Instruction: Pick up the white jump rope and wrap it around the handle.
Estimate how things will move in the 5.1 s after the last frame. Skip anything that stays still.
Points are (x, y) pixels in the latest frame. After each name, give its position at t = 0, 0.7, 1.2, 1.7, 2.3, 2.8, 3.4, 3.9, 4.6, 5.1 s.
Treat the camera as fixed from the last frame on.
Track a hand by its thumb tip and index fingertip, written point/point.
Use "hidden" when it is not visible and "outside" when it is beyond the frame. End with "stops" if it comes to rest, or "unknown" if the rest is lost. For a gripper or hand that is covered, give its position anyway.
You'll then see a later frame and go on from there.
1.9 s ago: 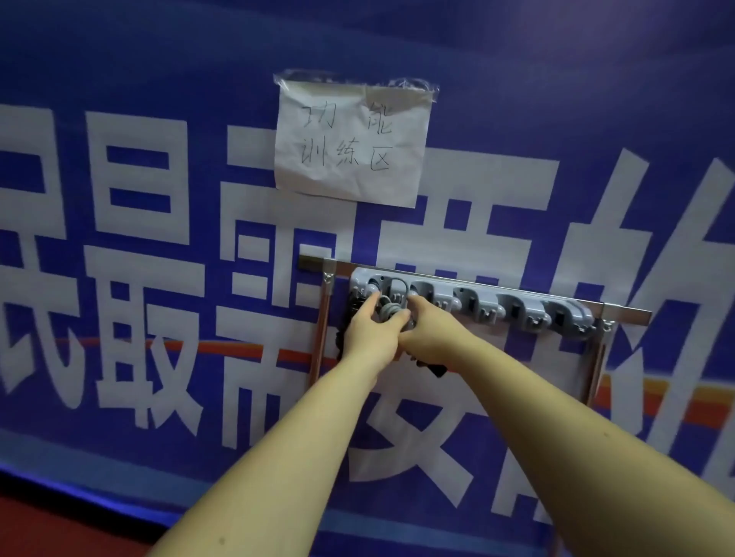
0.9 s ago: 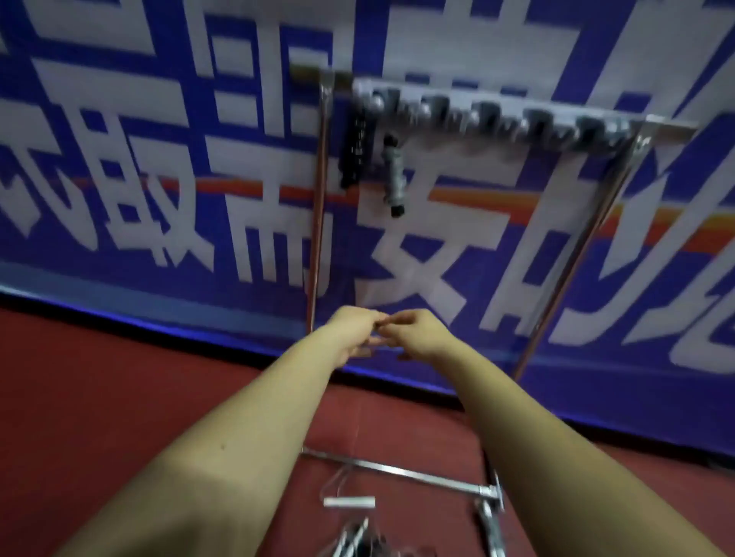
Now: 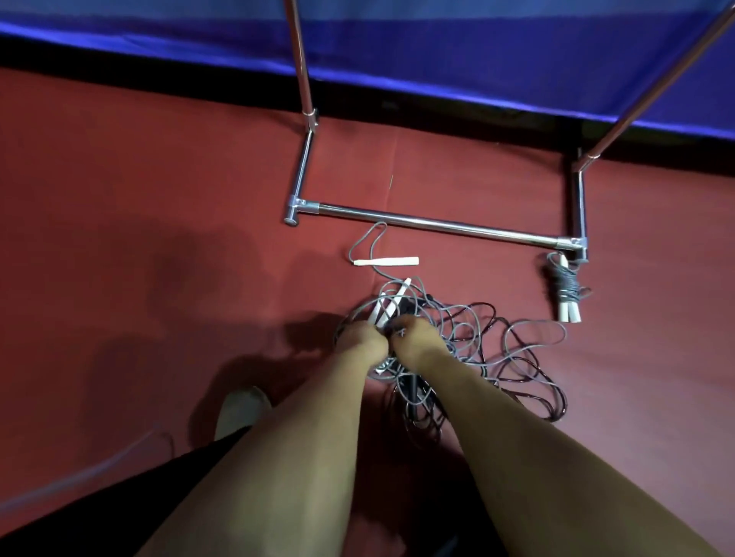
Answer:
white-handled jump rope with gray cord: (386, 262) (384, 258) (446, 172) outside outside outside outside hidden hidden hidden
left hand: (381, 338)/(379, 329) (381, 236)/(380, 251) (413, 225)/(419, 202) (486, 222)/(502, 249) (540, 232)/(547, 229) (564, 78)/(566, 140) (488, 160)/(495, 206) (583, 148)/(679, 25) (521, 108)/(533, 157) (591, 216)/(589, 207)
right hand: (390, 337)/(387, 336) (382, 273)/(389, 247) (449, 184)/(413, 163) (713, 119)/(674, 29) (652, 156)/(603, 210) (528, 237)/(538, 236) (584, 167)/(587, 72) (728, 3)/(647, 39) (693, 35)/outside outside/(627, 64)

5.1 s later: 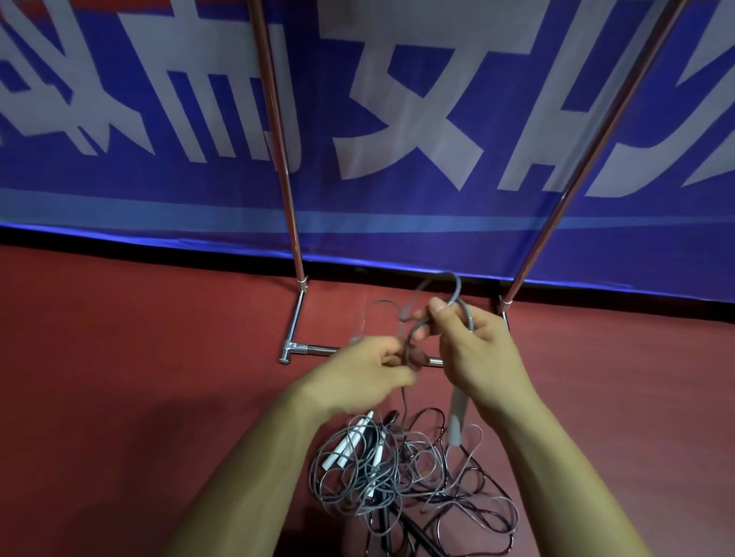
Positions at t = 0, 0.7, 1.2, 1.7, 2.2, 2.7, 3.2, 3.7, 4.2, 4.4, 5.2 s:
white-handled jump rope with gray cord: (432, 322) (417, 347) (435, 318) (421, 343) (435, 306) (446, 312) (430, 340) (442, 322) (440, 327) (436, 333) (430, 348)
left hand: (420, 376)/(427, 370) (388, 300)/(396, 323) (414, 347)/(421, 343) (404, 293)/(416, 304) (400, 316)/(406, 336) (421, 357)/(438, 338) (394, 292)/(412, 298) (418, 321)/(424, 335) (431, 369)/(438, 370) (404, 313)/(416, 320) (388, 280)/(400, 282)
right hand: (437, 299)/(419, 321) (394, 360)/(394, 349) (443, 290)/(425, 316) (397, 354)/(411, 374) (423, 315)/(416, 303) (448, 286)/(434, 318) (412, 349)/(429, 376) (420, 327)/(414, 305) (443, 292)/(430, 311) (418, 335)/(409, 320) (400, 357)/(406, 373)

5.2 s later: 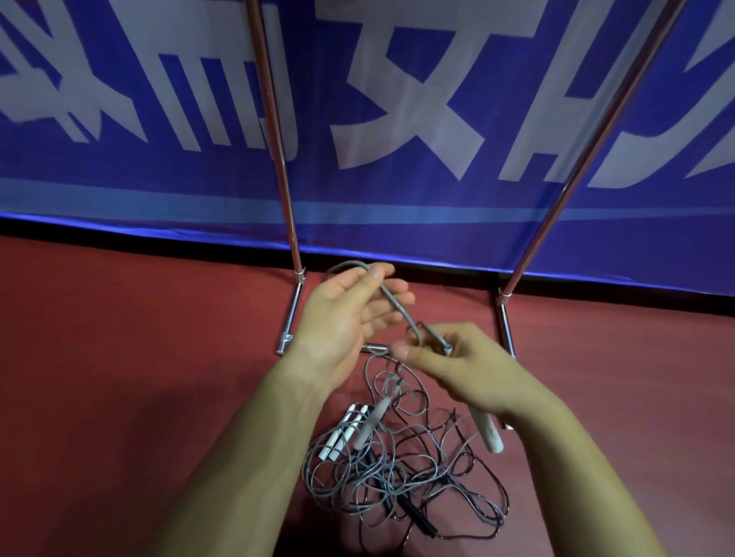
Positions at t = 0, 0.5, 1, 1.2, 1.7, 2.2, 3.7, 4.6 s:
white-handled jump rope with gray cord: (427, 340) (453, 350) (449, 381) (447, 400) (443, 408) (449, 398) (409, 402) (441, 415)
left hand: (384, 270)/(396, 272) (420, 333)/(425, 347) (369, 287)/(354, 329) (416, 307)/(432, 317) (385, 303)/(375, 328) (420, 314)/(410, 350) (406, 368)/(383, 376) (436, 390)/(420, 387)
right hand: (396, 349)/(402, 365) (453, 281)/(431, 292) (411, 315)/(423, 342) (394, 335)/(412, 360) (393, 388)/(386, 381) (400, 374)/(370, 369) (427, 429)/(386, 417) (463, 450)/(427, 442)

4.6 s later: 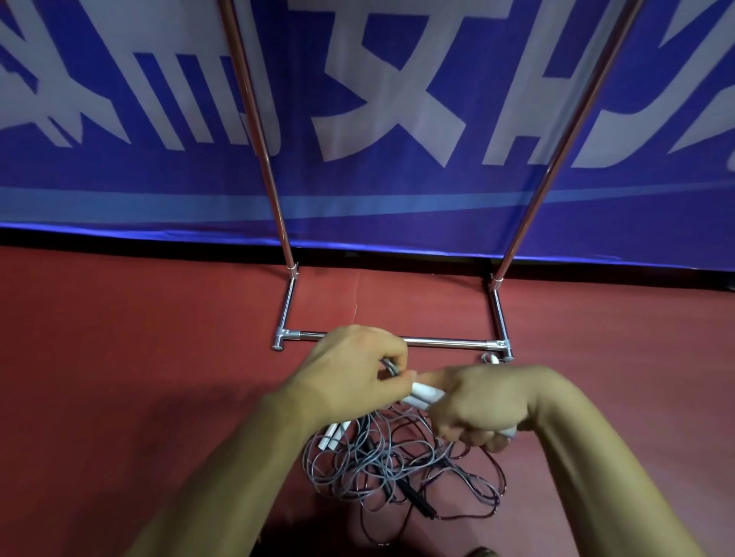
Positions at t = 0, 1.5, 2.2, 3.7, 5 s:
white-handled jump rope with gray cord: (423, 395) (409, 319) (380, 339) (430, 300) (435, 300)
left hand: (417, 371)/(401, 369) (393, 330)/(369, 349) (376, 290)/(368, 316) (417, 325)/(413, 358) (417, 337)/(408, 371)
right hand: (445, 428)/(411, 422) (413, 341)/(394, 283) (386, 371)/(375, 320) (421, 328)/(403, 277) (436, 327)/(428, 262)

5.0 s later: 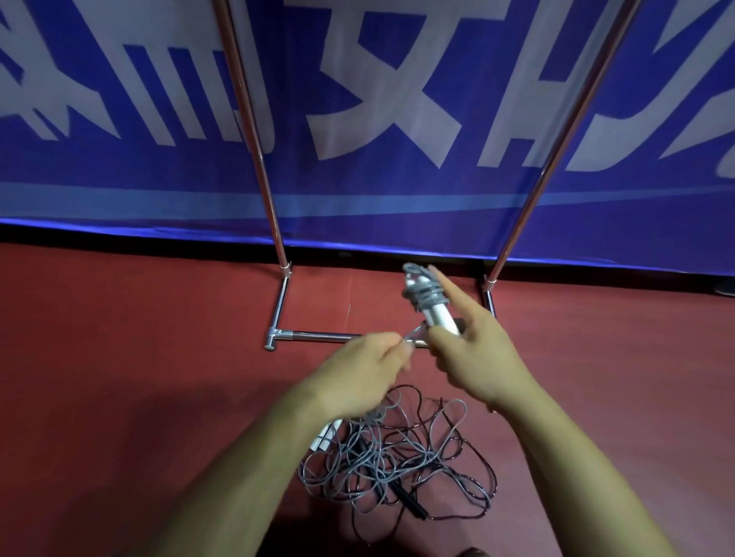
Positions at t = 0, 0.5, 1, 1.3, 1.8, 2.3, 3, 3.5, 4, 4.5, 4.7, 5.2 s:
white-handled jump rope with gray cord: (431, 303) (369, 401) (410, 321) (390, 394) (387, 348) (395, 320) (386, 394) (376, 371) (409, 328) (386, 379) (398, 318) (391, 415)
left hand: (412, 340)/(402, 374) (405, 379)/(383, 382) (404, 355)/(400, 372) (409, 395)/(388, 389) (392, 327)/(420, 331) (398, 297)/(402, 325) (391, 381)/(368, 384) (403, 340)/(393, 368) (420, 343)/(403, 352) (404, 336)/(399, 364) (386, 336)/(401, 348) (420, 398)/(399, 387)
right hand: (431, 330)/(424, 265) (392, 420)/(384, 405) (408, 348)/(393, 318) (404, 407)/(400, 410) (394, 397)/(394, 388) (390, 349)/(390, 293) (401, 403)/(389, 389) (388, 424)/(402, 421) (421, 348)/(435, 346) (416, 404)/(412, 393) (416, 341)/(437, 334) (415, 416)/(411, 413)

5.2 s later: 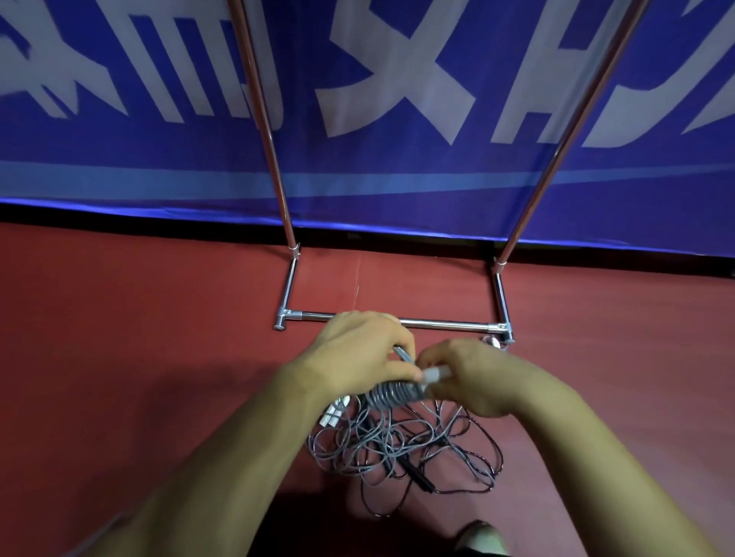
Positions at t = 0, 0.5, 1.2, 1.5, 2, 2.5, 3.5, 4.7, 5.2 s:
white-handled jump rope with gray cord: (402, 387) (415, 315) (421, 348) (403, 383) (420, 279) (401, 369) (435, 335) (404, 301) (412, 307)
left hand: (432, 370)/(411, 360) (428, 304)/(442, 335) (427, 339)/(412, 342) (428, 351)/(409, 351) (430, 310)/(440, 336) (436, 329)/(409, 342) (441, 337)/(422, 341) (417, 327)/(423, 334) (434, 334)/(433, 347)
right hand: (426, 389)/(422, 386) (442, 339)/(425, 332) (425, 351)/(432, 347) (433, 366)/(434, 362) (444, 279)/(450, 286) (418, 334)/(426, 338) (438, 300)/(454, 316) (458, 272)/(456, 287) (473, 268)/(465, 285)

